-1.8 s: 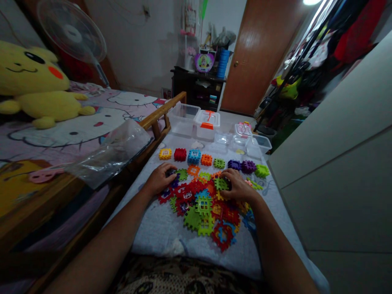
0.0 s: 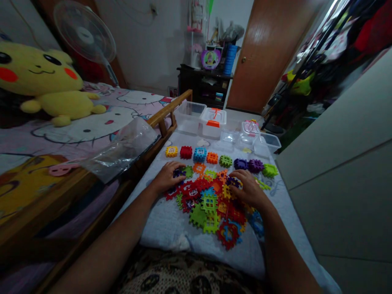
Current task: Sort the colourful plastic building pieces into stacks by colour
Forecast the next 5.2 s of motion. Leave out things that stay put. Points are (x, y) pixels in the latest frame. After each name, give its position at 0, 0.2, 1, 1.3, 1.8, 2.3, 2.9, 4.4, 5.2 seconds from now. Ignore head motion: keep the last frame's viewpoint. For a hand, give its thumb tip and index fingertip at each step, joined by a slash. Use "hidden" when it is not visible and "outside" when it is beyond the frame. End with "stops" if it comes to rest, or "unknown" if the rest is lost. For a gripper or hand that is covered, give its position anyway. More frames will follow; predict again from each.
solid green tile: (188, 172) (188, 172) (188, 172) (188, 172) (189, 176) (192, 175) (211, 182) (226, 189) (227, 164)
green window-grid tile: (209, 203) (209, 203) (209, 203) (209, 203) (209, 203) (209, 197) (221, 184) hidden hidden
left hand: (185, 177)/(186, 168) (185, 176)/(189, 166) (188, 179)/(190, 178) (187, 186)/(189, 176) (188, 183)/(193, 170) (194, 183)/(195, 168) (207, 192)/(214, 175) (219, 198)/(232, 185) (224, 173)/(229, 164)
right hand: (232, 185)/(228, 179) (233, 185)/(229, 179) (227, 195)/(225, 185) (227, 192)/(226, 181) (220, 203)/(219, 187) (213, 205)/(210, 194) (227, 180)/(223, 179) (241, 180)/(232, 177) (243, 185)/(233, 181)

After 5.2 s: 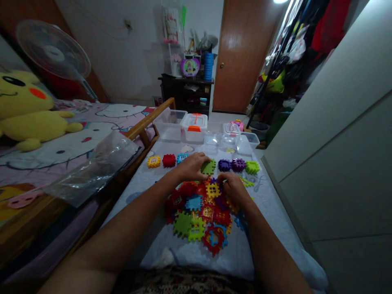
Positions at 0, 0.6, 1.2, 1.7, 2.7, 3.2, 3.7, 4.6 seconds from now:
blue open-frame tile: (218, 236) (218, 236) (218, 236) (218, 236) (204, 219) (198, 211) (191, 216) (191, 218)
left hand: (207, 177)/(211, 166) (210, 167)/(213, 160) (201, 172)/(207, 161) (194, 245)/(202, 209) (221, 251)/(223, 243) (197, 229)/(205, 231) (179, 218)/(187, 214) (191, 186)/(187, 178)
right hand: (227, 185)/(218, 183) (230, 183)/(220, 180) (225, 183)/(218, 181) (215, 188)/(212, 183) (220, 183)/(216, 180) (218, 184)/(214, 183) (212, 198)/(209, 192) (210, 192)/(209, 193)

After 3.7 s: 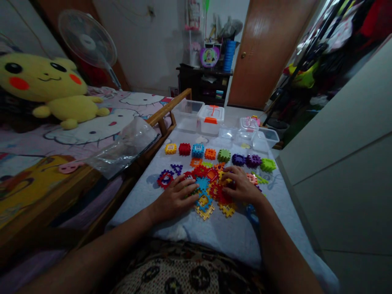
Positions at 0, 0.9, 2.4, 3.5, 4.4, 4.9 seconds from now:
red square tile: hidden hidden (202, 172) (215, 182) (216, 183) (214, 180)
left hand: (192, 201)/(200, 199) (205, 175)/(201, 167) (202, 177)/(201, 165) (213, 187)/(221, 172) (216, 190)/(223, 171) (213, 187)/(219, 169)
right hand: (224, 188)/(222, 183) (223, 182)/(222, 183) (223, 177)/(223, 179) (230, 180)/(223, 170) (231, 177)/(225, 171) (231, 177)/(225, 171)

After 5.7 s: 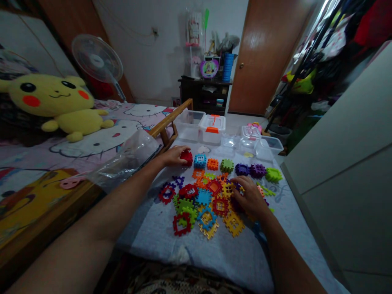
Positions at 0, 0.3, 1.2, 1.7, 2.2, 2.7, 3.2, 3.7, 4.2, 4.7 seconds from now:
orange square tile: (198, 174) (198, 174) (198, 174) (198, 174) (198, 174) (199, 174) (200, 175) (199, 175) (201, 177) (213, 191)
left hand: (185, 162)/(190, 151) (185, 162)/(189, 151) (184, 187)/(188, 182) (190, 192)/(192, 190) (188, 183)/(194, 180) (196, 178)/(196, 177) (199, 180)/(197, 180) (197, 179)/(197, 173) (198, 179)/(201, 177) (211, 204)/(214, 192)

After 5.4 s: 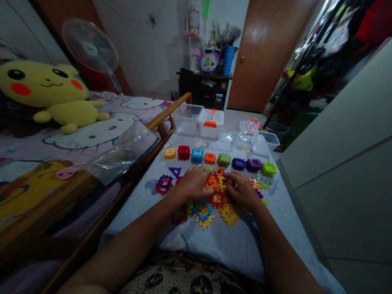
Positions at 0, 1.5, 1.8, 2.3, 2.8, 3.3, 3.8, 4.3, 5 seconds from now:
orange square tile: (211, 182) (213, 185) (213, 183) (212, 175) (212, 154) (213, 157) (213, 158) (213, 158) (211, 156)
left hand: (212, 189)/(212, 178) (216, 192)/(209, 181) (215, 192)/(207, 182) (213, 182)/(208, 172) (211, 158)/(212, 150) (210, 164)/(210, 155) (209, 165)/(211, 158) (211, 165)/(211, 158) (208, 163)/(213, 150)

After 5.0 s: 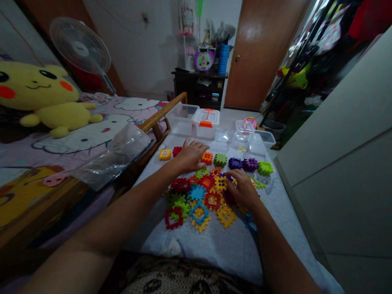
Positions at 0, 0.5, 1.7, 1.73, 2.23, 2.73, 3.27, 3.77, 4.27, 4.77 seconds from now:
red open-frame tile: (213, 201) (213, 201) (213, 201) (213, 201) (213, 201) (212, 199) (206, 182) (207, 182) (207, 180) (204, 181)
left hand: (204, 164)/(209, 150) (200, 181)/(206, 180) (207, 176)/(210, 177) (207, 177)/(211, 178) (205, 195)/(210, 191) (211, 205)/(211, 206) (205, 174)/(207, 177) (208, 181)/(208, 178) (207, 189)/(206, 180) (204, 188)/(203, 176)
right hand: (229, 181)/(223, 177) (225, 184)/(219, 181) stops

